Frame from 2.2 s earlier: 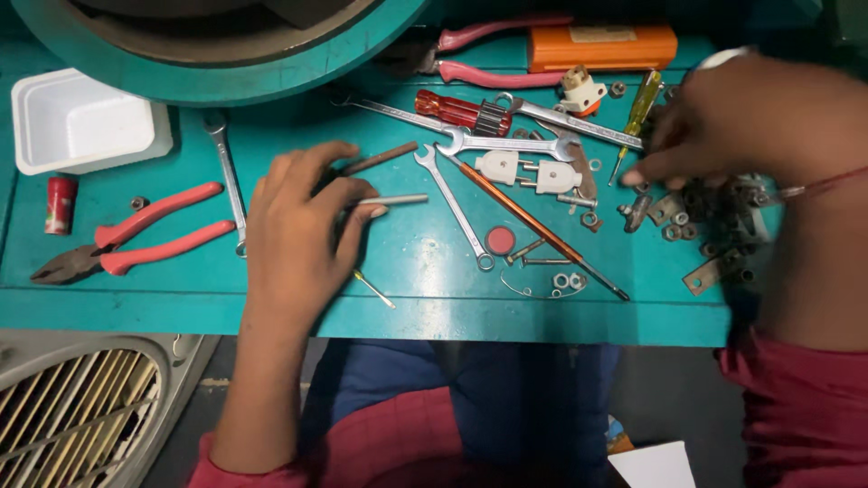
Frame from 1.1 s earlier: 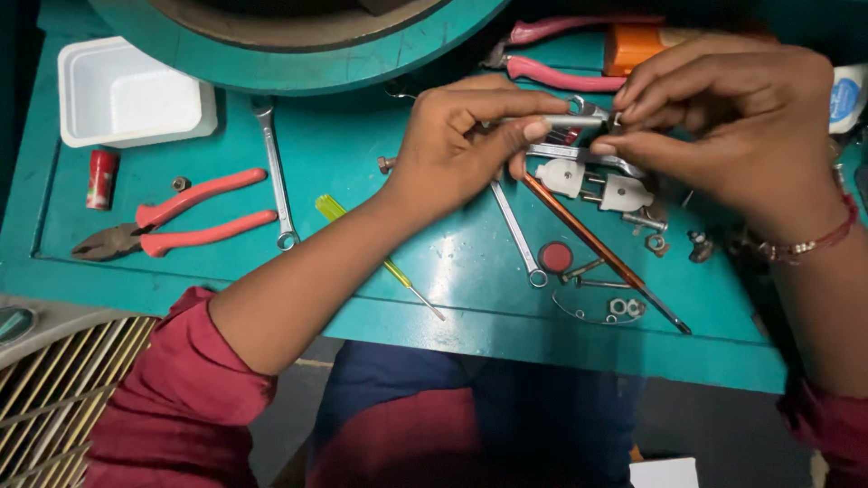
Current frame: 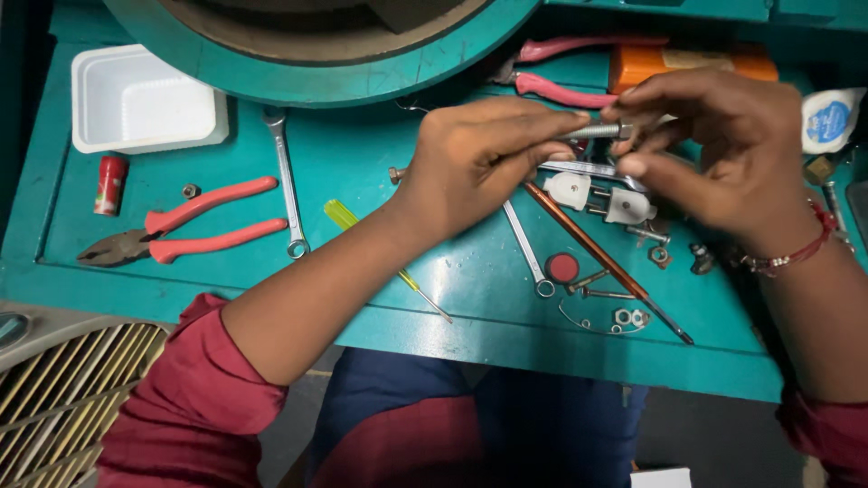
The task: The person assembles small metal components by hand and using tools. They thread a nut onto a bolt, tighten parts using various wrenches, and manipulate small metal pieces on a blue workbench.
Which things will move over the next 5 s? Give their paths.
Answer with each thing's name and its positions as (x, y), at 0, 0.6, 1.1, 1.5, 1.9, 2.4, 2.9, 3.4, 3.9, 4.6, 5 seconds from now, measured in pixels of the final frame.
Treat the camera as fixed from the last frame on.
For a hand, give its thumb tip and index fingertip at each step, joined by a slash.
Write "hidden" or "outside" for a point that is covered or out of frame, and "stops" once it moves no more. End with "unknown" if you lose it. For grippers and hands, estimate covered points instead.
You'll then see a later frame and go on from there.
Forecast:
silver threaded bolt: (580, 133) (566, 140) (565, 136) (567, 135) (567, 136) (563, 137) (568, 137) (565, 91) (587, 113) (586, 117) (579, 121)
steel hex nut: (625, 130) (626, 127) (617, 133) (619, 128) (616, 134) (609, 133) (611, 133) (582, 63) (602, 105) stops
left hand: (563, 152)/(582, 114) (563, 159)/(583, 117) (558, 145)/(566, 125) (558, 146)/(567, 124) (556, 147)/(567, 127) (553, 146)/(564, 125) (556, 153)/(562, 125) (570, 102)/(585, 118) (578, 122)/(592, 142) (578, 124)/(580, 150) (566, 123)/(584, 138)
right hand: (625, 151)/(632, 98) (614, 139)/(618, 124) (603, 144)/(623, 113) (604, 161)/(631, 91) (602, 157)/(613, 102) (594, 152)/(609, 115) (609, 145)/(618, 117) (622, 112)/(645, 33) (613, 123)/(611, 93) (608, 128)/(606, 82) (603, 131)/(604, 85)

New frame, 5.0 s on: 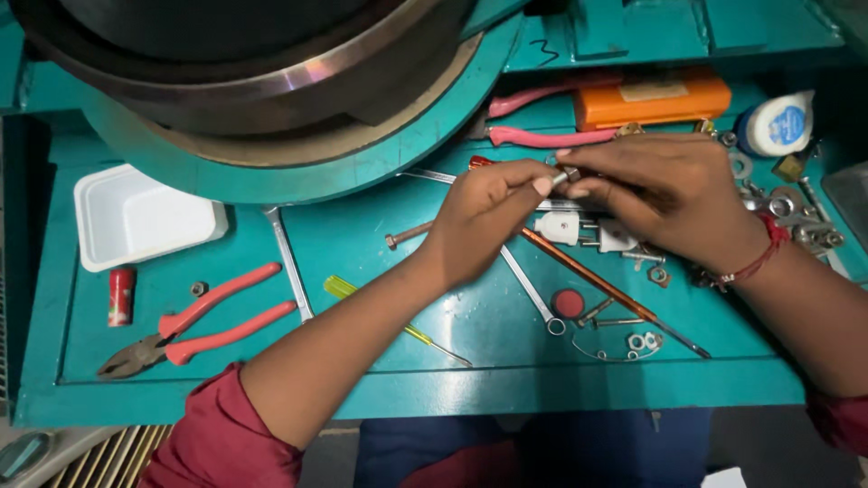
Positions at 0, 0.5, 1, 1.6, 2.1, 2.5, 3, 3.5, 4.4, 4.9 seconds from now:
silver threaded bolt: (555, 182) (555, 189) (559, 190) (557, 196) (557, 197) (559, 202) stops
steel hex nut: (571, 174) (571, 178) (576, 182) (575, 191) (573, 192) (573, 199) (572, 200) (571, 198) (568, 199) (571, 205)
left hand: (543, 187)/(562, 194) (545, 196)/(551, 192) (550, 195)/(553, 193) (546, 202)/(550, 197) (543, 203)/(542, 202) (541, 207)/(541, 205) (539, 206)/(539, 203) (539, 205)/(538, 204) (543, 207)/(537, 206) (543, 211)/(539, 209)
right hand: (578, 191)/(571, 153) (576, 201)/(566, 143) (575, 222)/(568, 143) (578, 217)/(574, 167) (579, 216)/(574, 185) (571, 222)/(577, 183) (576, 228)/(579, 185) (574, 224)/(579, 179) (573, 225)/(571, 176) (572, 225)/(574, 188)

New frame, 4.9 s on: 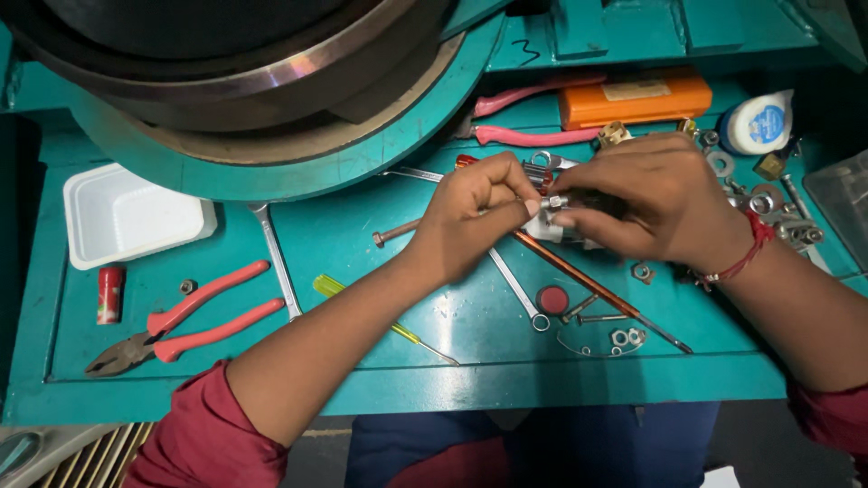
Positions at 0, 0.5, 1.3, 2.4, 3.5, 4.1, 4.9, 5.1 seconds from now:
left hand: (530, 208)/(526, 207) (532, 209)/(528, 205) (533, 211)/(530, 207) (525, 192)/(530, 170) (526, 191)/(530, 173) (525, 189)/(529, 170) (526, 191)/(534, 166) (527, 191)/(535, 166)
right hand: (558, 221)/(559, 184) (562, 228)/(559, 179) (557, 225)/(558, 189) (565, 208)/(552, 164) (564, 222)/(558, 170) (557, 224)/(557, 183) (558, 211)/(556, 186) (559, 206)/(552, 180)

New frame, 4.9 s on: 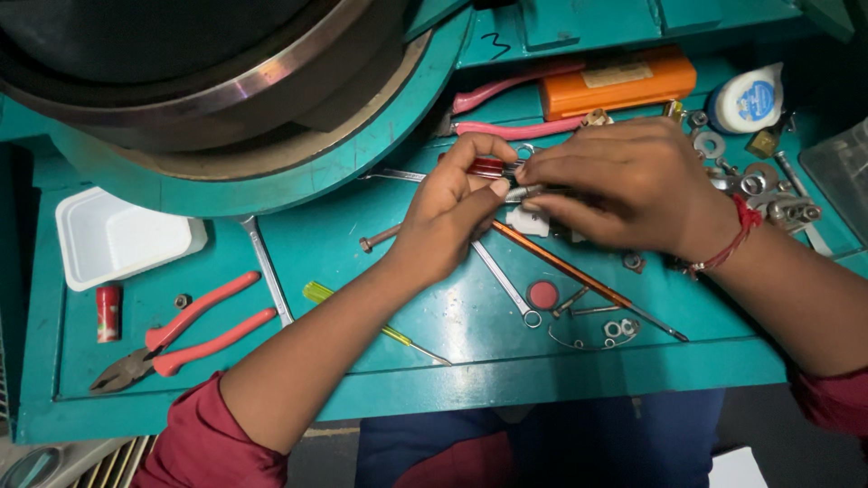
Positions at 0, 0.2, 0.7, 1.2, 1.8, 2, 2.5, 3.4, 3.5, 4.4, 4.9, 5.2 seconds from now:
right hand: (535, 205)/(530, 179) (535, 200)/(527, 173) (527, 211)/(526, 175) (532, 203)/(526, 173) (527, 216)/(527, 178) (528, 213)/(528, 178) (527, 218)/(528, 175) (524, 230)/(527, 179) (523, 214)/(525, 177) (529, 210)/(523, 181) (531, 221)/(532, 187) (533, 216)/(530, 185)

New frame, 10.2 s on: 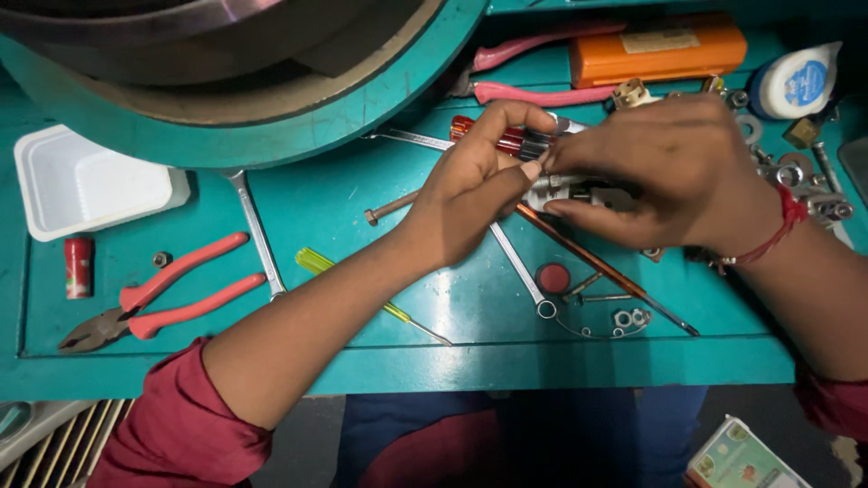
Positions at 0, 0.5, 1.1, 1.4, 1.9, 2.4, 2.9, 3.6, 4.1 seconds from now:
silver threaded bolt: (541, 182) (533, 173) (536, 174) (530, 174) (522, 168) (529, 171) stops
left hand: (535, 169)/(549, 129) (519, 138)/(545, 120) (525, 129)/(547, 122) (523, 127)/(546, 121) (518, 126)/(538, 117) (521, 128)/(543, 123) (526, 127)/(543, 117) (533, 121)/(556, 119) (532, 121)/(554, 113)
right hand: (556, 202)/(557, 161) (556, 203)/(555, 144) (554, 201)/(560, 152) (550, 190)/(556, 155) (555, 185)/(562, 157) (556, 193)/(569, 136) (556, 171)/(562, 141) (549, 198)/(552, 145) (557, 192)/(557, 147)

